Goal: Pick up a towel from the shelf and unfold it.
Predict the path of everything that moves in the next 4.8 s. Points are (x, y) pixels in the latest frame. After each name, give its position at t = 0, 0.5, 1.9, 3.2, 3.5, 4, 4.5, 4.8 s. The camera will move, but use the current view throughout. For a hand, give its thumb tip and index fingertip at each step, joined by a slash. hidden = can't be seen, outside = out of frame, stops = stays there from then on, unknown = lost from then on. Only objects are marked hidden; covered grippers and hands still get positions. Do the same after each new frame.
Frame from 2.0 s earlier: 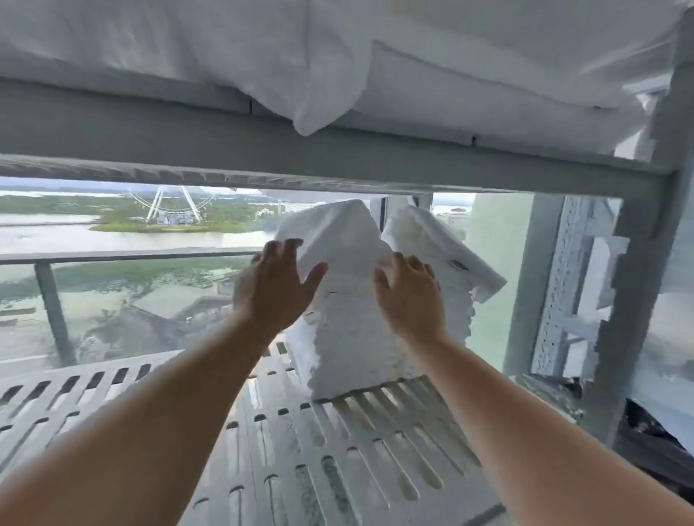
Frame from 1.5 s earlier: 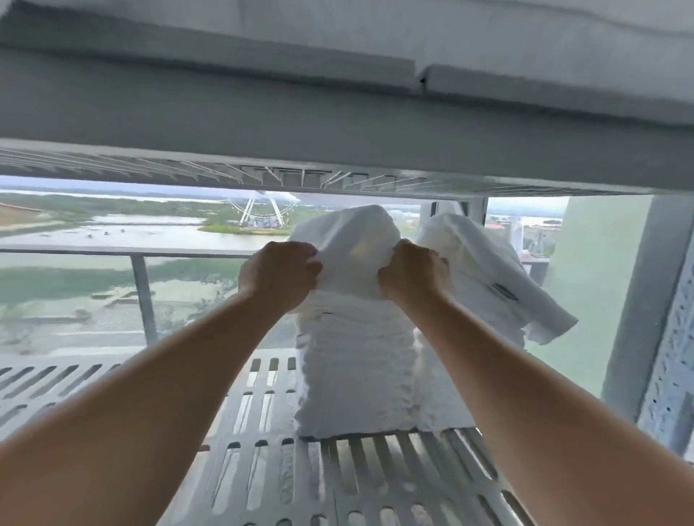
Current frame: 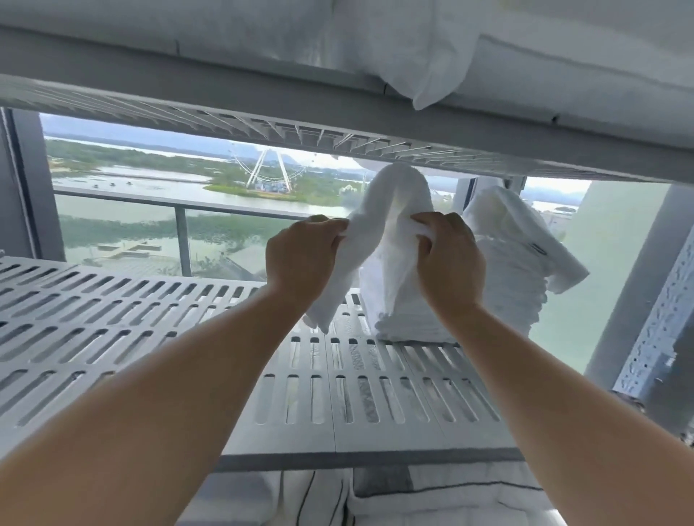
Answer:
white hand towel: (380, 228) (371, 319) (408, 391) (408, 391) (408, 391) (408, 391) (387, 371) (367, 342)
white hand towel with dark logo: (526, 235) (526, 235) (516, 221) (518, 224) (523, 246) (506, 352) (500, 348) (531, 365)
left hand: (336, 228)/(341, 233) (332, 299)/(337, 301) (500, 245)/(486, 230) (496, 218)/(513, 197) (499, 227)/(523, 210) (489, 298)/(503, 292) (449, 352)/(439, 328) (343, 359)/(326, 351)
right hand: (430, 240)/(416, 222) (437, 311)/(420, 294) (548, 250)/(550, 246) (570, 216)/(570, 213) (568, 226)/(569, 216) (587, 304)/(588, 311) (564, 385)/(564, 351) (460, 365)/(458, 352)

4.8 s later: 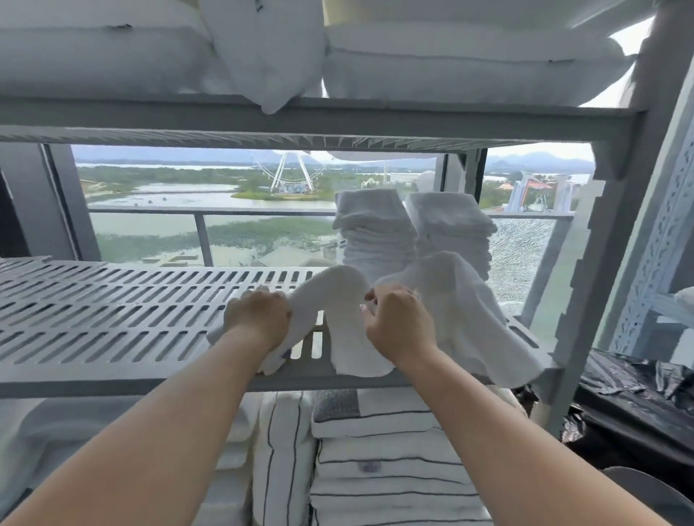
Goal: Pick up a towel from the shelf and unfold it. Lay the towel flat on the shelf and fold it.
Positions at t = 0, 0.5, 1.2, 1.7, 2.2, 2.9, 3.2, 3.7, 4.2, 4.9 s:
white hand towel: (325, 304) (267, 301) (159, 312) (164, 329) (164, 328) (167, 324) (178, 326) (181, 322) (183, 353) (150, 347)
left hand: (284, 307)/(275, 304) (165, 270)/(183, 268) (52, 258)/(52, 252) (107, 288)/(99, 288) (109, 290)/(99, 305) (117, 290)/(104, 313) (122, 288)/(117, 297) (110, 301)/(95, 313) (128, 308)/(149, 298) (95, 304)/(86, 306)
right hand: (367, 304)/(371, 296) (320, 290)/(318, 288) (176, 259)/(193, 251) (167, 282)/(180, 286) (93, 318)/(124, 306) (116, 314)/(129, 300) (121, 300)/(137, 293) (163, 294)/(154, 291) (136, 318)/(152, 321) (137, 303)/(127, 293)

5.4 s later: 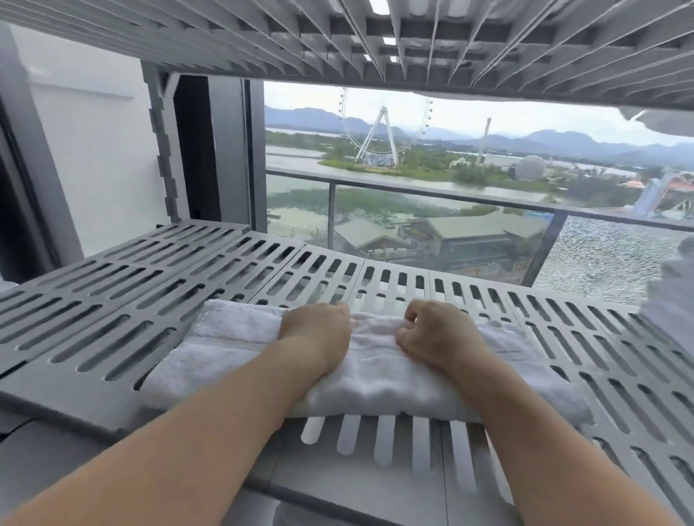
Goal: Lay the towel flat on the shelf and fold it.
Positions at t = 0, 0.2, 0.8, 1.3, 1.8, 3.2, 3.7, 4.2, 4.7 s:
white hand towel: (369, 367) (379, 354) (371, 356) (355, 388) (376, 324) (371, 298) stops
left hand: (338, 319)/(337, 317) (357, 312)/(346, 314) (323, 308)/(332, 292) (297, 428)/(287, 383) (316, 334)/(335, 323) (509, 352)/(512, 329) (509, 327)/(505, 332) (503, 312)/(501, 312) (518, 323)/(512, 323)
right hand: (404, 331)/(407, 326) (415, 325)/(426, 320) (448, 349)/(457, 355) (405, 449)/(440, 432) (443, 363)/(442, 357) (549, 374)/(548, 349) (554, 372)/(544, 376) (544, 387)/(517, 363) (545, 358)/(523, 346)

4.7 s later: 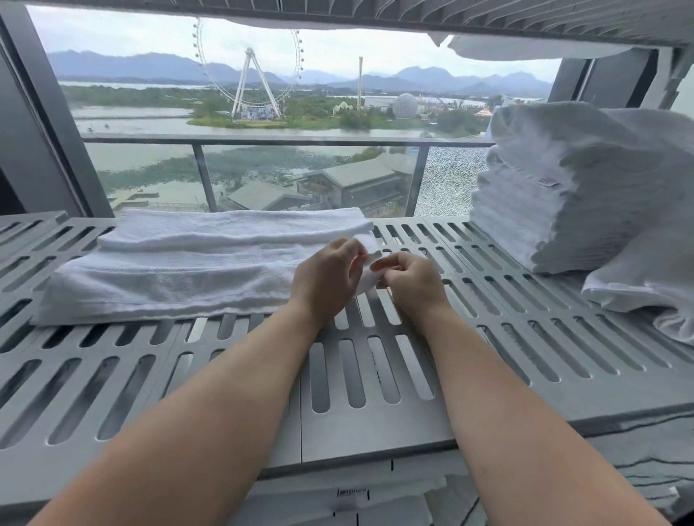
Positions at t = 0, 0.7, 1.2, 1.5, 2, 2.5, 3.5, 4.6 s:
white hand towel: (217, 266) (225, 269) (227, 266) (225, 267) (216, 267) (214, 265) (219, 268) (248, 266)
left hand: (362, 252)/(360, 254) (369, 269)/(373, 267) (391, 276)/(386, 261) (384, 263)/(382, 259) (373, 250)/(375, 251) (376, 245)/(375, 245) (382, 259)/(381, 258) (293, 282)/(292, 286)
right hand: (389, 276)/(371, 271) (389, 268)/(392, 264) (394, 266)/(393, 260) (395, 267)/(391, 258) (378, 245)/(373, 256) (384, 245)/(376, 255) (383, 241)/(377, 260) (406, 258)/(393, 265)

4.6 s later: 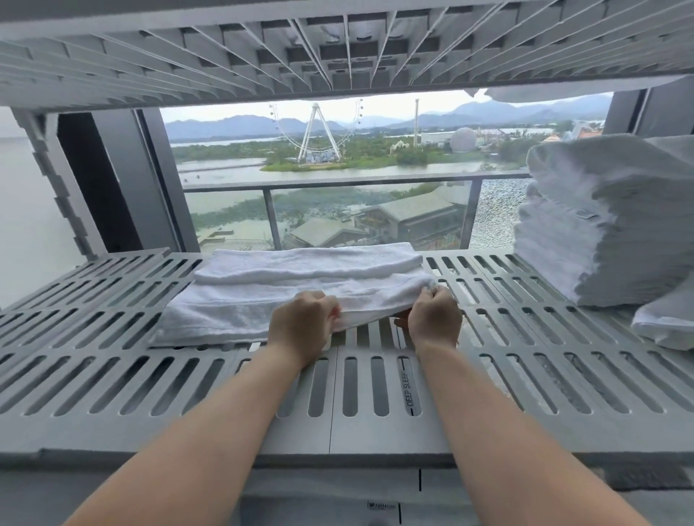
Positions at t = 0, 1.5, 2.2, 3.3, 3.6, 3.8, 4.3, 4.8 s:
white hand towel: (298, 291) (295, 307) (247, 316) (196, 335) (201, 340) (217, 334) (204, 326) (193, 326)
left hand: (334, 305)/(334, 309) (228, 338)/(236, 344) (181, 358)/(181, 357) (78, 406)/(76, 404) (93, 416)/(88, 409) (111, 384)/(115, 379) (119, 373)/(128, 368) (109, 378)/(117, 377)
right hand: (436, 287)/(426, 293) (420, 281)/(418, 285) (276, 311)/(263, 312) (128, 393)/(154, 387) (140, 387)/(162, 387) (155, 369)/(168, 364) (129, 387)/(138, 375) (105, 383)/(138, 372)

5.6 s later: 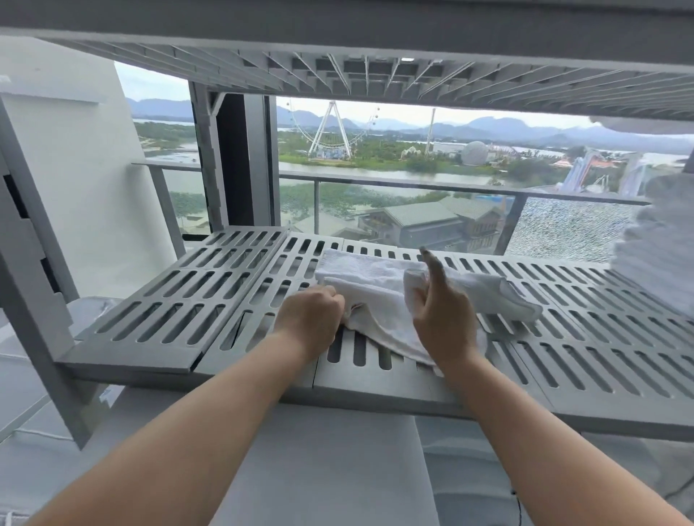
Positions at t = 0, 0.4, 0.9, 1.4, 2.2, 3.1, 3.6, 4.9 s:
white hand towel: (401, 298) (443, 301) (465, 265) (456, 257) (456, 251) (463, 257) (468, 254) (473, 263)
left hand: (322, 306)/(337, 306) (391, 297)/(397, 294) (413, 266)/(416, 267) (394, 252)/(395, 257) (361, 228)/(362, 228) (370, 257)/(372, 252) (370, 254)/(378, 238) (457, 259)/(452, 263)
right hand: (417, 287)/(421, 256) (502, 306)/(505, 313) (510, 271)/(507, 274) (523, 254)/(516, 262) (563, 254)/(555, 265) (577, 269)/(567, 275) (551, 259)/(545, 252) (565, 284)/(549, 278)

